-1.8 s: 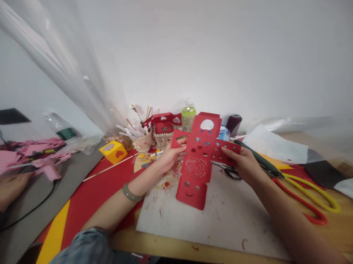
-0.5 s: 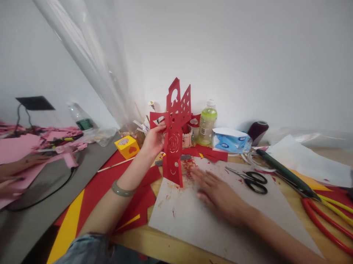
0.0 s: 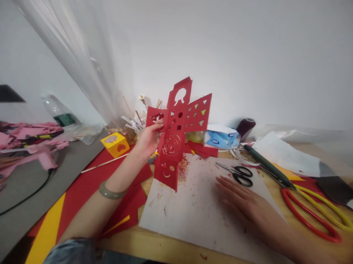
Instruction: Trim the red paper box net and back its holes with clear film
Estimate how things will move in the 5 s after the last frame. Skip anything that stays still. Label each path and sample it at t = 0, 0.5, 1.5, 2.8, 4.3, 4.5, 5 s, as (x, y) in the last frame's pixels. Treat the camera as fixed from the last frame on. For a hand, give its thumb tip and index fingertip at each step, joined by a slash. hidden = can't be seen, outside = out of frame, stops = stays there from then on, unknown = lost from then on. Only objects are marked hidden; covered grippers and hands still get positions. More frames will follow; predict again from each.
red paper box net with cut-out patterns: (176, 126) (199, 150) (231, 218) (239, 157) (258, 204) (252, 208) (231, 177)
left hand: (164, 127)/(165, 120) (191, 142)/(190, 134) (190, 203)/(203, 205) (197, 170)/(206, 138) outside/(236, 165) (236, 259)/(231, 178) unknown
right hand: (226, 200)/(216, 182) (263, 166)/(240, 154) (255, 204)/(240, 202) (294, 159)/(291, 150) (238, 218)/(280, 163) (234, 225)/(275, 172) unknown

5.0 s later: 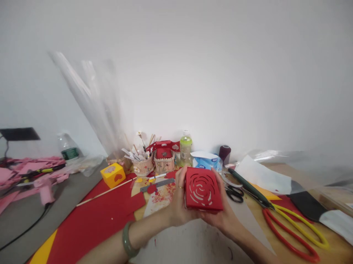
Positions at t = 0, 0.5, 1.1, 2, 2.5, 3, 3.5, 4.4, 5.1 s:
red paper box net with cut-out patterns: (200, 193) (191, 176) (200, 188) (208, 175) (205, 183) (203, 182) (207, 189) (209, 213) (208, 215)

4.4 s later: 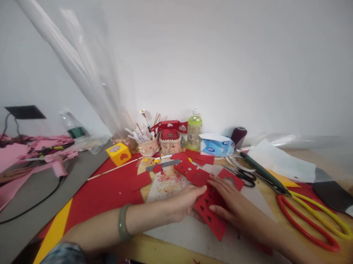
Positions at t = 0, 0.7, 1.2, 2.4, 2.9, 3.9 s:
left hand: (207, 187)/(213, 196) (151, 165)/(149, 160) (191, 174)/(193, 174) (186, 184)/(190, 185) stops
right hand: (209, 206)/(205, 183) (210, 211)/(204, 188) (215, 174)/(209, 169) (202, 180)/(203, 182) (213, 186)/(201, 185) (221, 167)/(215, 167)

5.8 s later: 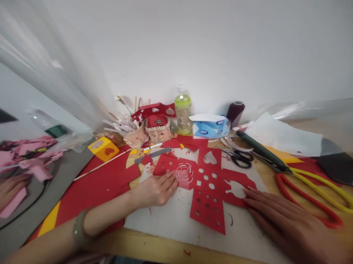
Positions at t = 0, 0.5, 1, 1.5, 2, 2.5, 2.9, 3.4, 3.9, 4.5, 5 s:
small square of clear film: (181, 176) (172, 184) (172, 183) (172, 184) (218, 192) (227, 195) stops
left hand: (173, 187)/(178, 182) (164, 199)/(169, 191) (168, 201)/(171, 185) (169, 200)/(173, 182) (220, 205)/(222, 185) (215, 192)/(217, 189) (207, 198)/(217, 195) (208, 199)/(218, 198) (207, 199)/(218, 197) (210, 198)/(220, 198) (211, 200)/(219, 199)

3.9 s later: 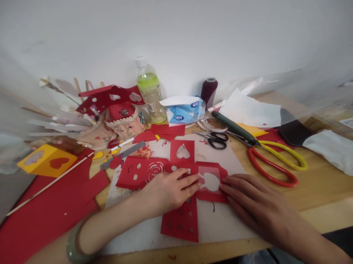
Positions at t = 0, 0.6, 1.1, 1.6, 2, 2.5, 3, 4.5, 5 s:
red paper box net with cut-out patterns: (181, 179) (181, 179) (181, 179) (181, 179) (180, 178) (182, 167) (181, 164) stops
small square of clear film: (209, 180) (208, 179) (209, 180) (207, 180) (206, 184) (199, 194) (197, 190) (202, 187) (202, 186)
left hand: (188, 190)/(199, 185) (190, 190)/(201, 185) (192, 191)/(200, 187) (187, 187)/(199, 184) (205, 234)/(201, 188) (176, 199)/(178, 197) (175, 193)/(182, 188) (182, 193)/(189, 188) (182, 192)/(188, 189)
right hand: (232, 200)/(219, 188) (232, 199)/(219, 187) (230, 199)/(220, 189) (221, 194)/(210, 190) (211, 196)/(209, 182) (206, 201)/(195, 187) (207, 193)/(193, 187) (219, 191)/(207, 185) (219, 192)/(207, 185)

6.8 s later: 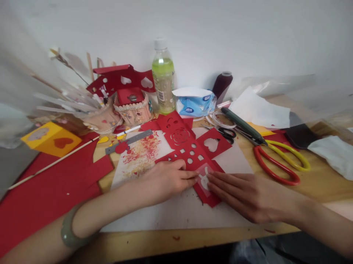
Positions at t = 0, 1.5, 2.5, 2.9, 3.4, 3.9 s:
small square of clear film: (206, 179) (194, 201) (192, 204) (192, 202) (191, 200) (197, 183)
left hand: (186, 181)/(197, 182) (204, 206)/(205, 224) (208, 208)/(206, 224) (209, 210)/(205, 222) (206, 205)/(205, 220) (189, 177)/(194, 162)
right hand: (229, 195)/(209, 186) (190, 200)/(187, 203) (188, 200)/(185, 205) (190, 199)/(183, 202) (187, 197)/(183, 204) (211, 194)/(211, 191)

